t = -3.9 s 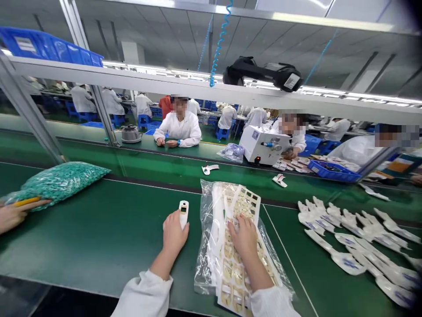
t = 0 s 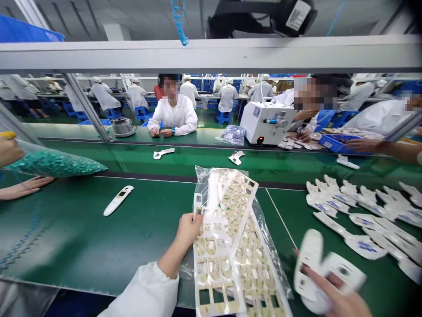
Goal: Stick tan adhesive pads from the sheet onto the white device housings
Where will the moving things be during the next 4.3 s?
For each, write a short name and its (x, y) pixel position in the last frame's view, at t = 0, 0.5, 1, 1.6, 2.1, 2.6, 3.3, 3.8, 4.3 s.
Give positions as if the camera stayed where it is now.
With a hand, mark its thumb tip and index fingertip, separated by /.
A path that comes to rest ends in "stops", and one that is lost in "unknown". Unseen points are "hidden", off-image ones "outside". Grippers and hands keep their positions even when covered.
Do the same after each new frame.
clear plastic bag with adhesive sheets: (234, 229) (196, 224) (153, 218) stops
white sheet of tan adhesive pads: (216, 264) (210, 267) (198, 273) (210, 246) (205, 231) (202, 219) (208, 227) stops
white device housing: (308, 262) (187, 231) (225, 222) (225, 212) (222, 199) (224, 191) (200, 205) (201, 208) (202, 211)
white device housing: (335, 280) (201, 234) (238, 224) (241, 214) (236, 200) (238, 205) (242, 214) stops
right hand: (304, 267)/(304, 259) (189, 232)/(190, 225) (230, 219)/(234, 220) (242, 212)/(248, 206) (229, 217)/(218, 204) (230, 196)/(228, 197) (210, 212)/(211, 204) (221, 204)/(216, 198) (211, 205)/(208, 197)

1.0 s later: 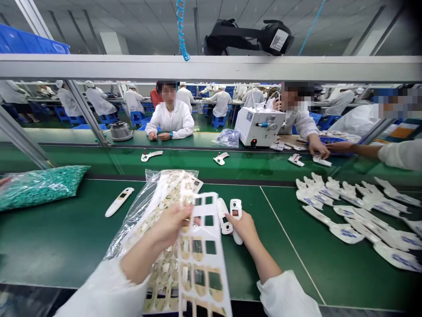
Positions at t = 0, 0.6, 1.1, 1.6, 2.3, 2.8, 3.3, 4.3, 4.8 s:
white sheet of tan adhesive pads: (203, 255) (211, 238) (206, 225) (203, 214) (209, 221) (212, 216) (210, 218) (208, 222) (211, 231)
white device housing: (224, 217) (224, 207) (221, 196) (222, 188) (202, 201) (202, 203) (203, 206) (201, 202) (201, 200)
white device housing: (236, 218) (239, 210) (233, 197) (235, 200) (239, 207) stops
left hand: (198, 210)/(196, 215) (205, 204)/(202, 213) (202, 199)/(186, 186) (198, 198)/(192, 194) (202, 203)/(203, 202) (210, 209)/(210, 213) (208, 214)/(214, 215) (208, 211)/(212, 210) (207, 208)/(210, 210)
right hand: (228, 215)/(232, 216) (239, 207)/(244, 202) (227, 213)/(217, 202) (228, 193)/(226, 194) (210, 207)/(210, 200) (220, 200)/(216, 194) (211, 201)/(208, 193) (213, 200)/(211, 195) (214, 199)/(209, 197)

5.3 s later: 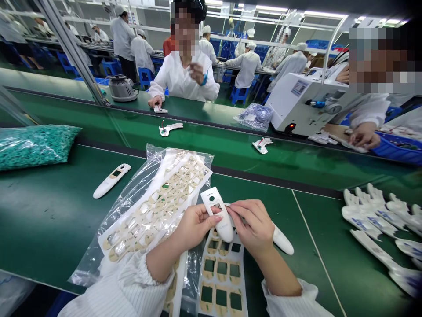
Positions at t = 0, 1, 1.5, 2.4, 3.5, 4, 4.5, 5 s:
white sheet of tan adhesive pads: (224, 269) (267, 295) stops
white device housing: (218, 214) (215, 211) (193, 193) (243, 240) (246, 245) stops
tan adhesive pad: hidden (247, 208) (248, 203) (253, 239) (253, 244) stops
left hand: (225, 217)/(226, 214) (215, 200)/(218, 211) (199, 189)/(200, 189) (263, 266)/(257, 238) (268, 282)/(259, 248) (268, 278)/(258, 245) (268, 282)/(261, 248) (267, 281)/(261, 250)
right hand: (233, 209)/(229, 210) (255, 207)/(259, 206) (257, 198)/(260, 196) (266, 224)/(270, 241) (266, 235)/(274, 247) (269, 237)/(278, 250) (266, 236)/(277, 252) (263, 241)/(274, 251)

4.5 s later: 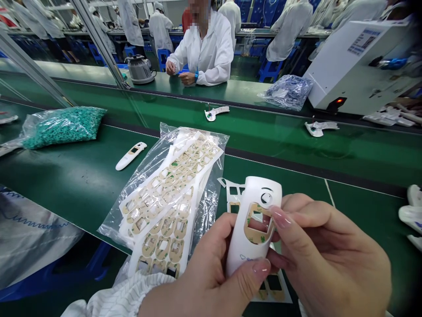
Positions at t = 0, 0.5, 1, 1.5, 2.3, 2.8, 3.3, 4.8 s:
white sheet of tan adhesive pads: (270, 280) (270, 280) (270, 280) (270, 280) (255, 248) (269, 256) (258, 246) (257, 240)
white device housing: (254, 227) (253, 227) (240, 212) (233, 211) (269, 136) (260, 136) stops
white device housing: (294, 219) (294, 219) (294, 219) (294, 219) (294, 219) (292, 216) (278, 196) (267, 217)
tan adhesive pad: (258, 224) (258, 225) (246, 213) (239, 204) hidden hidden hidden hidden
left hand: (271, 263)/(269, 228) (270, 261)/(268, 230) (258, 239)/(256, 220) (253, 227)/(250, 210) (242, 210)/(226, 185) (246, 218)/(241, 189) (240, 202)/(225, 173) (250, 224)/(261, 229)
right hand: (276, 215)/(289, 233) (272, 219)/(283, 232) (249, 199)/(257, 205) (245, 188)/(249, 209) (274, 143)/(274, 142) (284, 228)/(297, 215) (262, 205)/(277, 194) (264, 214)/(262, 206)

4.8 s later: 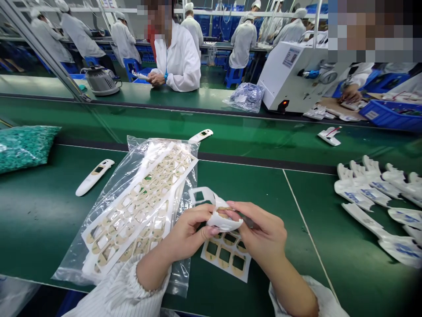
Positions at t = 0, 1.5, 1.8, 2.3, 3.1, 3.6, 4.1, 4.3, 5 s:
white sheet of tan adhesive pads: (226, 242) (219, 238) (217, 249) stops
white device housing: (225, 220) (188, 209) (192, 216) (196, 209) (192, 207) stops
tan adhesive pad: (224, 211) (232, 200) (228, 193) (214, 206) stops
left hand: (220, 227)/(229, 230) (205, 198)/(211, 203) (211, 204)/(214, 215) (224, 229)/(221, 215) (223, 233)/(221, 216) stops
right hand: (232, 214)/(227, 208) (241, 202)/(243, 200) (236, 195)/(237, 193) (217, 195)/(224, 203) stops

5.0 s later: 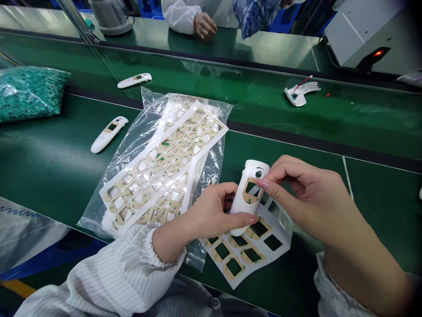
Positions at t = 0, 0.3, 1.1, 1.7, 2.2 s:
tan adhesive pad: (253, 190) (252, 191) (248, 185) (243, 183) (244, 182)
left hand: (261, 227)/(254, 203) (262, 223)/(253, 203) (262, 219)/(258, 197) (259, 213)/(249, 195) (258, 211)/(251, 194)
right hand: (257, 181)/(265, 189) (256, 180)/(268, 191) (259, 165)/(262, 186) (248, 169)/(254, 186) (246, 183)/(249, 186)

